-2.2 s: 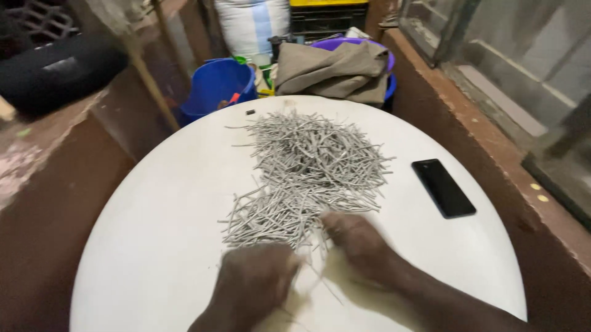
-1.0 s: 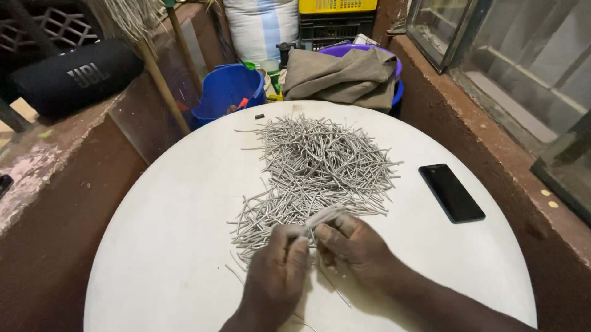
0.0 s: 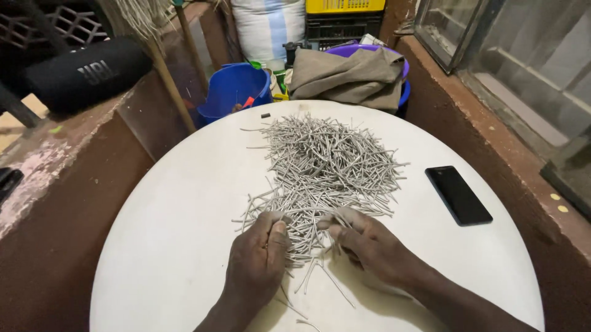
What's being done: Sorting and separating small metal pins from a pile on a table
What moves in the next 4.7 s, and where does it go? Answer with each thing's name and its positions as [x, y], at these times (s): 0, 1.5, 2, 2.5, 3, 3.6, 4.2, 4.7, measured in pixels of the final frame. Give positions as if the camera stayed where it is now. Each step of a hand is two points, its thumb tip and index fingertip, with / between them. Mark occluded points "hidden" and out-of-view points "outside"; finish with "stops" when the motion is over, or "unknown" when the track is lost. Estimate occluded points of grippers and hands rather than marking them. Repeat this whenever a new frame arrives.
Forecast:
thin grey metal pin: [340, 219] [295, 253] [319, 257] [321, 242] hidden hidden hidden hidden
thin grey metal pin: hidden hidden hidden hidden hidden hidden [326, 243] [327, 260]
left hand: [281, 225]/[291, 225] [285, 232]/[307, 232] [320, 261]/[328, 250] [299, 233]/[317, 235] [305, 237]/[321, 237] [310, 273]/[318, 271] [316, 249]/[326, 224] [315, 268]/[312, 261]
right hand: [334, 226]/[318, 231] [304, 264]/[309, 280] [312, 264]/[289, 263] [333, 251]/[336, 267] [351, 239]/[360, 256] [373, 229]/[381, 240] [334, 246]/[349, 279] [321, 244]/[332, 272]

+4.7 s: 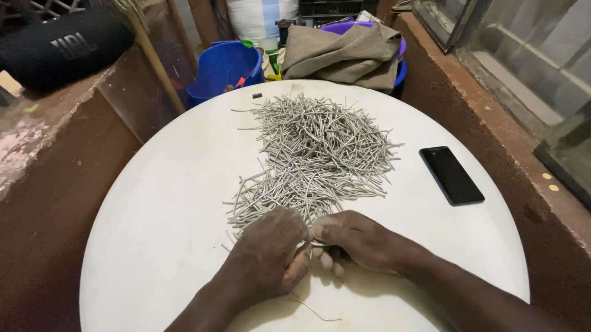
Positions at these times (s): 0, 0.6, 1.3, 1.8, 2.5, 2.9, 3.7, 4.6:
thin grey metal pin: [319, 243] [324, 214] [291, 215] [309, 215] [314, 215] [284, 224] [286, 220] hidden
left hand: [307, 251]/[303, 244] [291, 225]/[291, 226] [281, 211]/[297, 224] [291, 222]/[298, 222] [292, 226]/[302, 221] [275, 210]/[298, 215] [279, 204]/[295, 213] [310, 253]/[313, 245]
right hand: [312, 227]/[323, 255] [342, 193]/[325, 225] [305, 229]/[304, 262] [332, 215]/[335, 246] [340, 215]/[334, 240] [284, 256]/[301, 256] [287, 248]/[298, 252] [341, 202]/[339, 226]

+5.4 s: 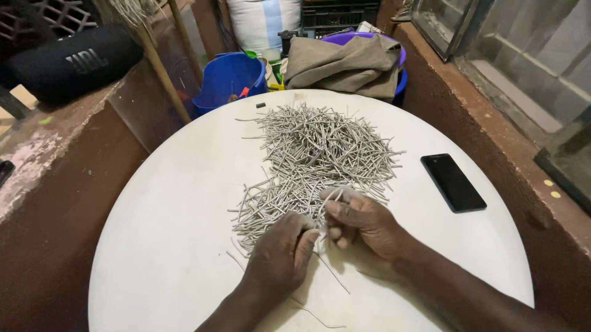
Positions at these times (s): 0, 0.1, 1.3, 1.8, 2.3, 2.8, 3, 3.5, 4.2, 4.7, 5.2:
thin grey metal pin: [331, 200] [324, 213] [305, 223] [310, 241] [305, 235] [310, 233] [311, 235] [314, 238] [316, 237] [330, 243] hidden
left hand: [316, 234]/[312, 238] [318, 236]/[315, 238] [283, 218]/[294, 224] [308, 231]/[326, 241] [301, 233]/[317, 231] [300, 229]/[319, 235] [305, 230]/[326, 226] [308, 241]/[315, 234] [307, 232]/[314, 235] [308, 250]/[321, 253] [310, 239]/[319, 207]
right hand: [331, 210]/[325, 206] [329, 205]/[324, 215] [325, 234]/[319, 263] [315, 260]/[323, 274] [307, 251]/[326, 261] [316, 258]/[330, 267] [306, 251]/[321, 261] [321, 260]/[339, 269] [321, 252]/[349, 265] [351, 270]/[372, 277] [330, 242]/[347, 264]

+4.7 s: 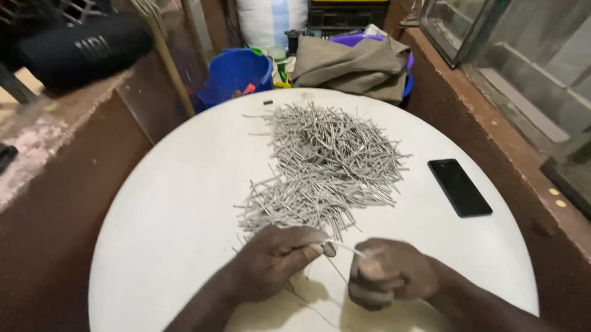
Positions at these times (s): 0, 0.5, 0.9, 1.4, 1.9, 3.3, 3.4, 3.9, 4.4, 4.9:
thin grey metal pin: hidden hidden hidden [336, 237] [320, 225] [320, 234] [318, 236] [320, 237] [323, 238] [329, 227]
left hand: [320, 252]/[332, 255] [321, 240]/[331, 208] [305, 225]/[306, 217] [331, 248]/[329, 244] [320, 235]/[310, 228] [315, 242]/[306, 249] [315, 245]/[307, 241] [315, 243]/[307, 250] [311, 239]/[304, 245] [330, 248]/[320, 264]
right hand: [364, 274]/[384, 281] [339, 245]/[356, 267] [354, 214]/[350, 240] [346, 237]/[363, 273] [335, 224]/[321, 222] [320, 229]/[310, 244] [325, 227]/[306, 233] [341, 215]/[319, 233] [338, 227]/[320, 232] [343, 204]/[327, 232]

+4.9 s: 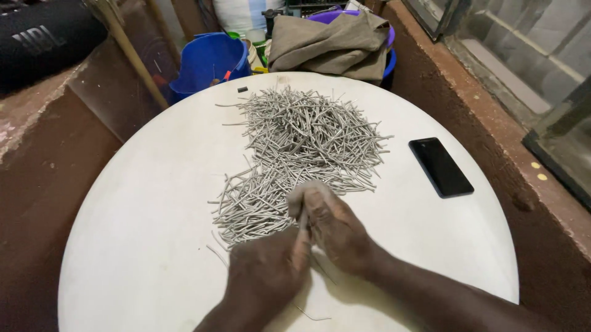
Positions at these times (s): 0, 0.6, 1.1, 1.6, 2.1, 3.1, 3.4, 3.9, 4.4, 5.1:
thin grey metal pin: [303, 217] [288, 213] hidden hidden hidden hidden hidden hidden hidden hidden
thin grey metal pin: hidden hidden hidden [291, 212] [295, 159] hidden hidden hidden hidden hidden
thin grey metal pin: hidden hidden hidden hidden hidden hidden hidden [279, 230] [306, 232] [298, 237]
left hand: [306, 238]/[299, 255] [293, 222]/[293, 249] [264, 227]/[257, 241] [280, 218]/[287, 224] [254, 198]/[288, 212] [262, 205]/[276, 226] [267, 212]/[273, 235] [268, 232]/[273, 239] [296, 243]/[277, 263] [290, 242]/[283, 258]
right hand: [313, 192]/[300, 222] [296, 213]/[293, 221] [343, 184]/[330, 178] [306, 217]/[305, 218] [305, 211]/[316, 213] [300, 217]/[310, 237] [321, 201]/[311, 210] [287, 228]/[287, 263] [319, 227]/[346, 237] [306, 216]/[313, 241]

